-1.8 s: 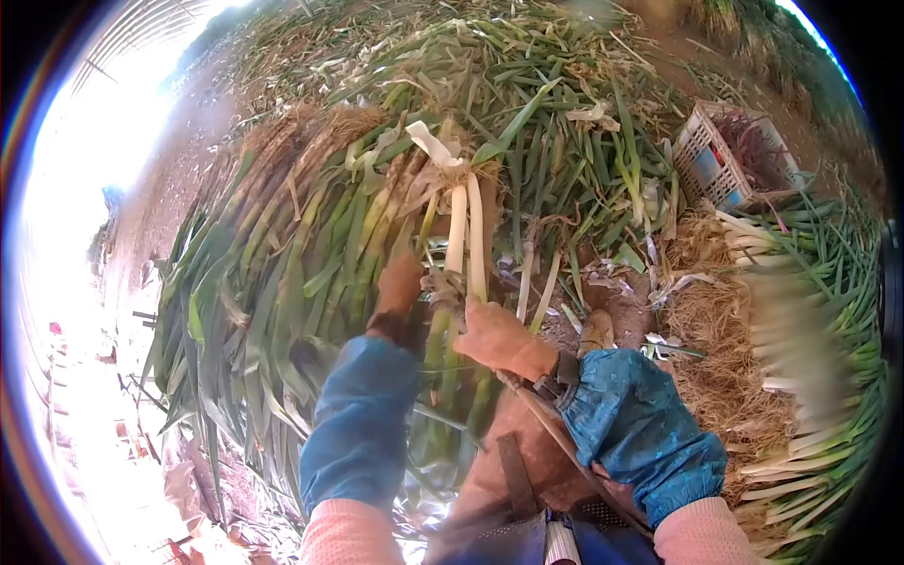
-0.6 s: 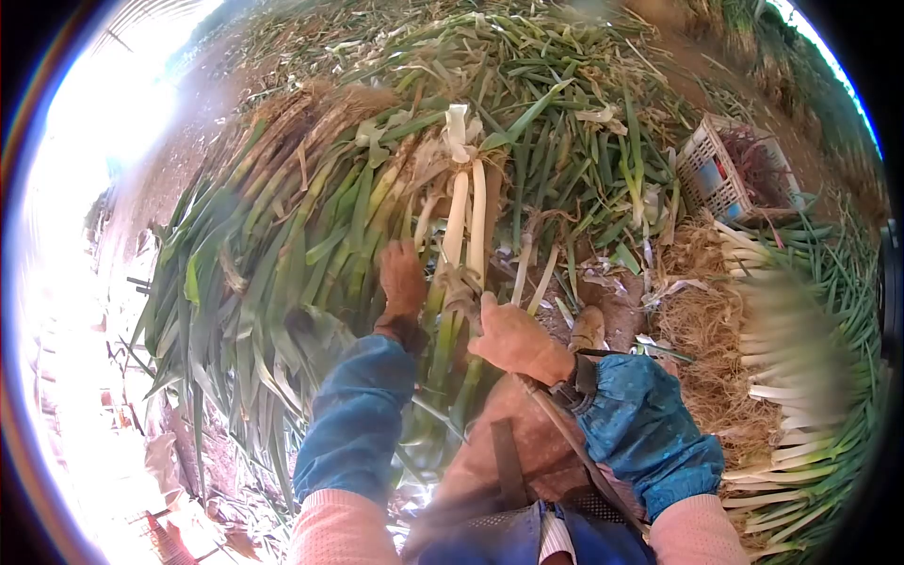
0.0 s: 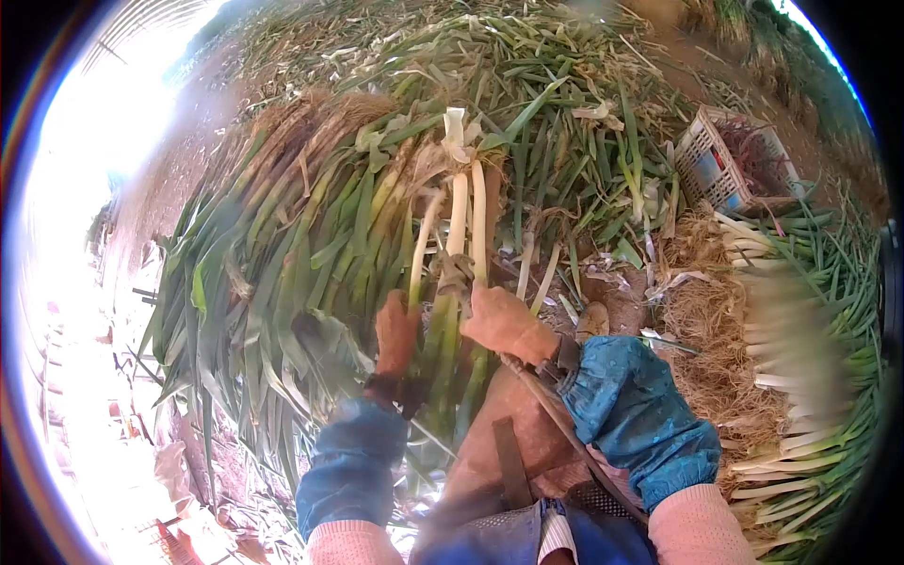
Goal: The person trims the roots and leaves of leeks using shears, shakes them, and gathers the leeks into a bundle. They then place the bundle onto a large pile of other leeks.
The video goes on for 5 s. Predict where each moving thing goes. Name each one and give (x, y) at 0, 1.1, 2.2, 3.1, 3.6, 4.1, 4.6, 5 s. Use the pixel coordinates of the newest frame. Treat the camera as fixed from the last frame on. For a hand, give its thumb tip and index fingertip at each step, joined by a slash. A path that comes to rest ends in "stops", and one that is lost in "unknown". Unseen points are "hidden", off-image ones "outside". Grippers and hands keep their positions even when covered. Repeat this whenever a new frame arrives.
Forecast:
cloth-wrapped air nozzle tool with hose: (453, 274) (452, 266) (422, 303) (436, 291) (443, 286) (437, 269) (407, 296) (422, 307)
slender leek: hidden (376, 232) (384, 268) (399, 302) (413, 296) (426, 290) hidden hidden
leek with white stalk: hidden hidden hidden hidden hidden (370, 241) (367, 243) (378, 274)
left hand: (420, 309)/(407, 301) (301, 242)/(281, 241) (297, 151)/(313, 154) (412, 355)/(401, 346) (424, 316)/(416, 303) (376, 267)/(375, 260) (368, 258)/(357, 257) (382, 289)/(372, 280)
right hand: (469, 323)/(482, 300) (465, 320)/(480, 290) (445, 351)/(455, 323) (455, 333)/(468, 309) (466, 333)/(479, 306) (448, 312)/(464, 284) (428, 344)/(441, 315) (446, 353)/(457, 323)

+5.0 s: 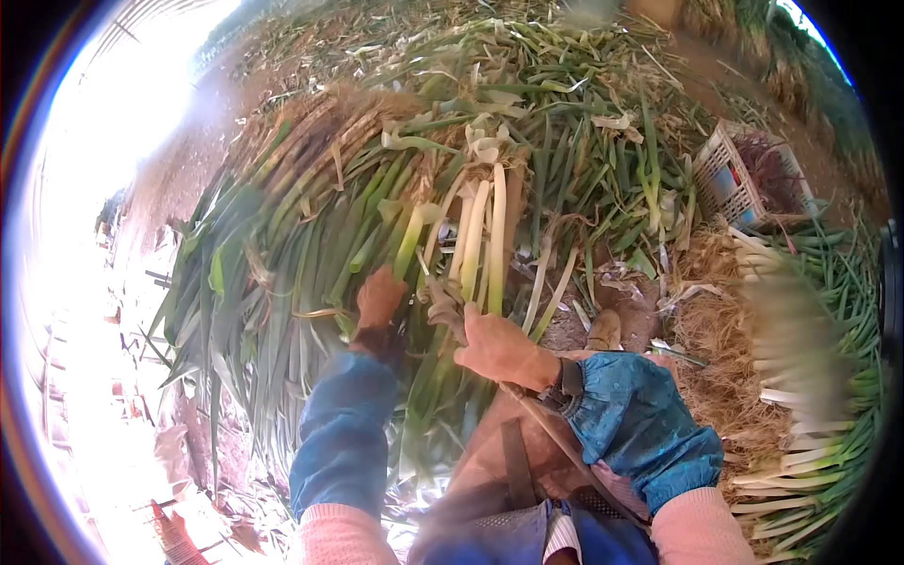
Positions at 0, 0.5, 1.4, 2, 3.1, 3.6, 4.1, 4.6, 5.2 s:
cloth-wrapped air nozzle tool with hose: (444, 302) (453, 277) (482, 245) (436, 273) (430, 293) (423, 295) (421, 297) (490, 239) (466, 255)
leek with white stalk: (400, 268) (415, 314) (451, 326) (451, 326) hidden hidden hidden hidden hidden
leek with white stalk: hidden hidden (370, 219) (384, 251) (400, 297) (401, 347) (409, 358) (467, 297) (464, 290)
left hand: (402, 284)/(392, 275) (414, 345)/(408, 332) (406, 265)/(394, 253) (379, 306)/(378, 304) (419, 314)/(397, 311) (415, 371)/(403, 357) (423, 392)/(409, 366) (469, 330)/(452, 307) (374, 263)/(367, 255)
right hand: (464, 349)/(477, 320) (466, 323)/(481, 299) (483, 299)/(503, 274) (454, 328)/(469, 294) (452, 338)/(460, 313) (445, 333)/(453, 310) (445, 337)/(454, 306) (490, 297)/(506, 271) (473, 307)/(493, 281)

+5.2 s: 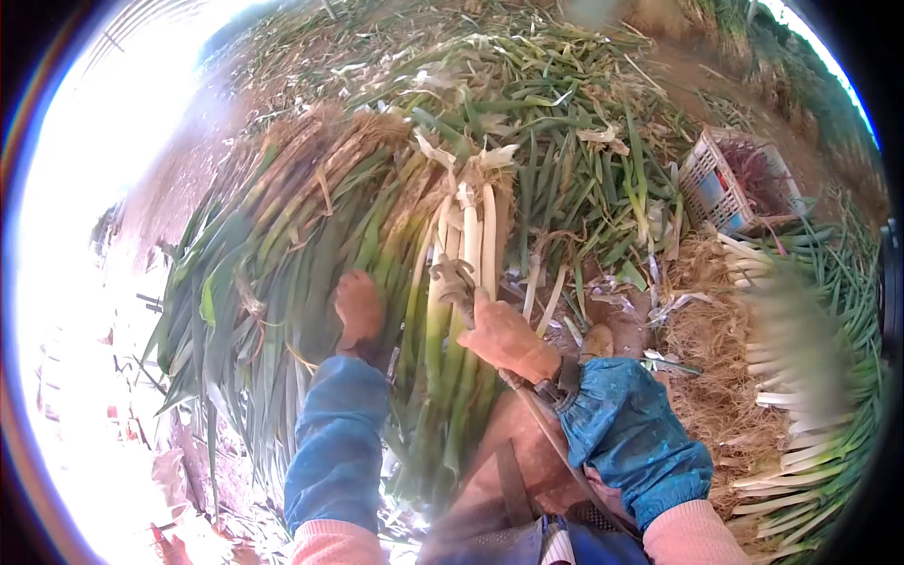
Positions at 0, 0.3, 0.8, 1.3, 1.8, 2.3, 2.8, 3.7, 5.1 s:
cloth-wrapped air nozzle tool with hose: (455, 282) (419, 314) (418, 358) (416, 327) (424, 323) (469, 270) (433, 295) (432, 325) (429, 335)
leek with white stalk: (370, 247) (375, 292) (389, 336) (379, 290) (397, 352) (441, 314) (448, 319) hidden hidden
thick leafy leek: hidden hidden hidden hidden hidden hidden hidden (389, 249) (374, 294)
left hand: (363, 291)/(357, 283) (374, 339)/(370, 333) (414, 401)/(399, 393) (398, 306)/(380, 308) (412, 376)/(400, 368) (450, 342)/(436, 326) (358, 278)/(361, 276) (372, 305)/(374, 301) (318, 214)/(319, 205)
right hand: (464, 335)/(483, 308) (443, 365)/(454, 325) (443, 398)/(450, 366) (442, 373)/(453, 341) (442, 367)/(454, 337) (474, 320)/(492, 295) (445, 356)/(447, 335) (451, 367)/(463, 341) (458, 379)/(461, 347)

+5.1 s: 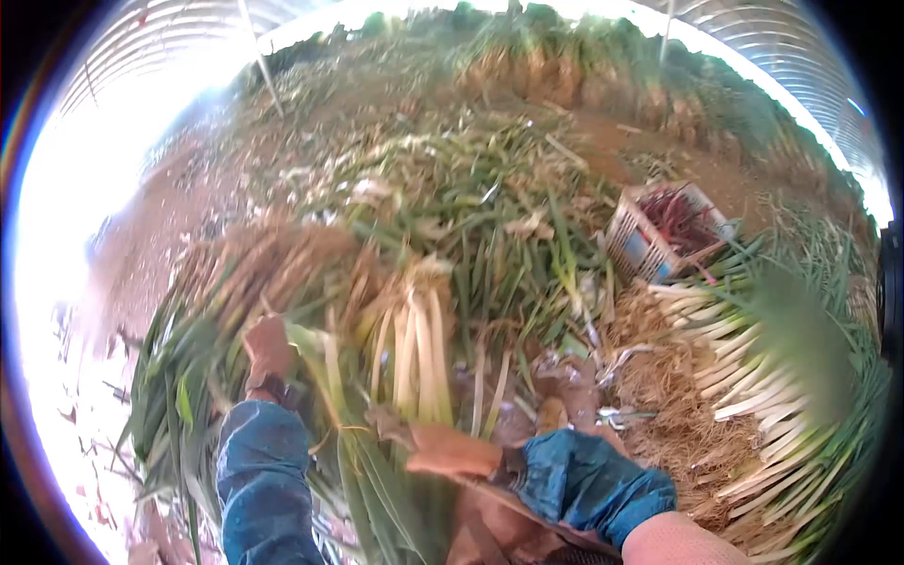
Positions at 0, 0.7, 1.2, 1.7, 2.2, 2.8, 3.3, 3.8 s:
cloth-wrapped air nozzle tool with hose: (388, 427) (390, 425) (379, 406) (376, 419) (378, 413) (385, 407) (417, 371) (427, 368)
thick leafy leek: (336, 395) (334, 397) (328, 393) (342, 434) (359, 470) (364, 471) (391, 398) (397, 430)
left hand: (281, 326)/(281, 318) (306, 336)/(306, 328) (334, 397)/(323, 399) (356, 453)/(346, 441) (375, 498)/(371, 480) (379, 490)/(375, 472) (404, 417)/(384, 392) (408, 453)/(385, 429)
right hand: (418, 460)/(417, 434) (407, 464)/(405, 439) (402, 448)/(410, 423) (397, 453)/(406, 428) (403, 450)/(408, 427) (404, 443)/(415, 423) (427, 408)/(442, 384) (436, 409)/(453, 384)

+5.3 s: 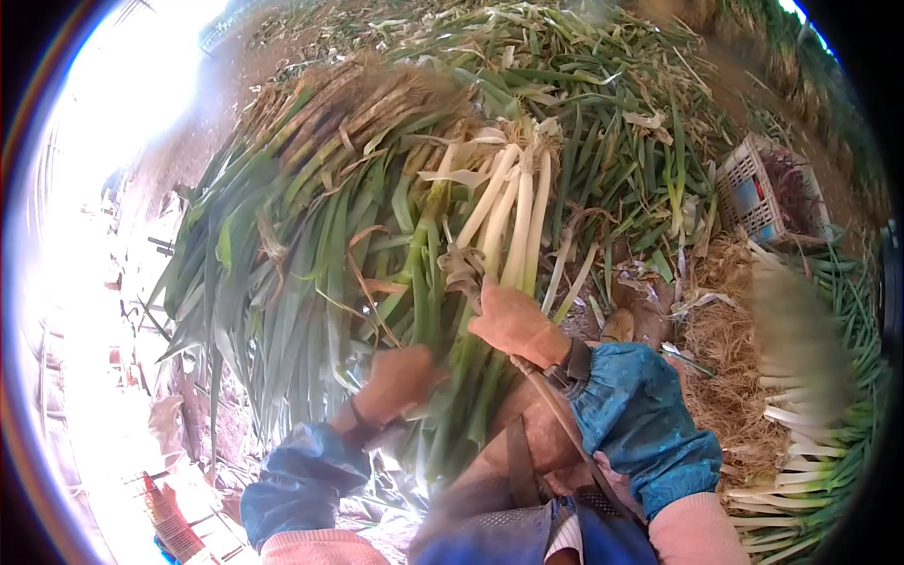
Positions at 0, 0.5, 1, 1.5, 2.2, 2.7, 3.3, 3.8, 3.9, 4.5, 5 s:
cloth-wrapped air nozzle tool with hose: (463, 271) (466, 271) (454, 289) (455, 286) (454, 295) (452, 295) (533, 236) (517, 243) (507, 249) (411, 306) (444, 309)
thick leek with branching leaves: (420, 254) (424, 233) (425, 245) (419, 274) (422, 385) (431, 413) (491, 298) (466, 298) stops
left hand: (426, 368)/(422, 366) (416, 241)/(406, 225) (423, 260)/(410, 245) (412, 298)/(404, 288) (421, 412)/(404, 374) (429, 432)/(408, 388) (478, 322)/(468, 292) (343, 268)/(311, 255) (340, 280)/(317, 274) (451, 401)/(448, 390) (387, 269)/(388, 265)
right hand: (476, 320)/(492, 299) (478, 325)/(495, 298) (468, 338)/(484, 311) (474, 333)/(491, 307) (474, 346)/(484, 317) (475, 346)/(483, 318) (535, 293)/(560, 263) (516, 296)/(540, 271) (509, 303)/(532, 277) (444, 362)/(454, 316) (469, 362)/(481, 328)

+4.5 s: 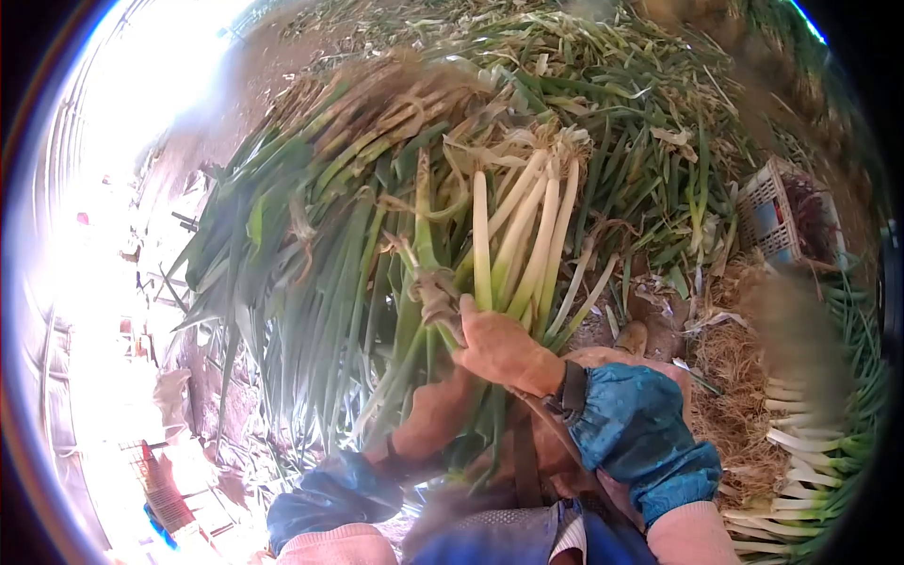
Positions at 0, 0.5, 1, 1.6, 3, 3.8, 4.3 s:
cloth-wrapped air nozzle tool with hose: (435, 294) (467, 299) (467, 283) (466, 288) (468, 299) (477, 289) (488, 275)
long thick leek: (424, 254) (424, 247) (416, 242) (410, 222) (428, 272) (438, 315) (443, 347)
left hand: (465, 391)/(462, 380) (413, 259)/(414, 255) (367, 224)/(369, 224) (397, 230)/(382, 218) (443, 329)/(416, 282) (441, 342)/(426, 321) (449, 379)/(433, 342)
right hand: (461, 351)/(475, 308) (487, 353)/(500, 321) (485, 338)/(499, 308) (487, 344)/(502, 314) (485, 351)/(502, 321) (494, 340)/(510, 319) (498, 327)/(515, 302)

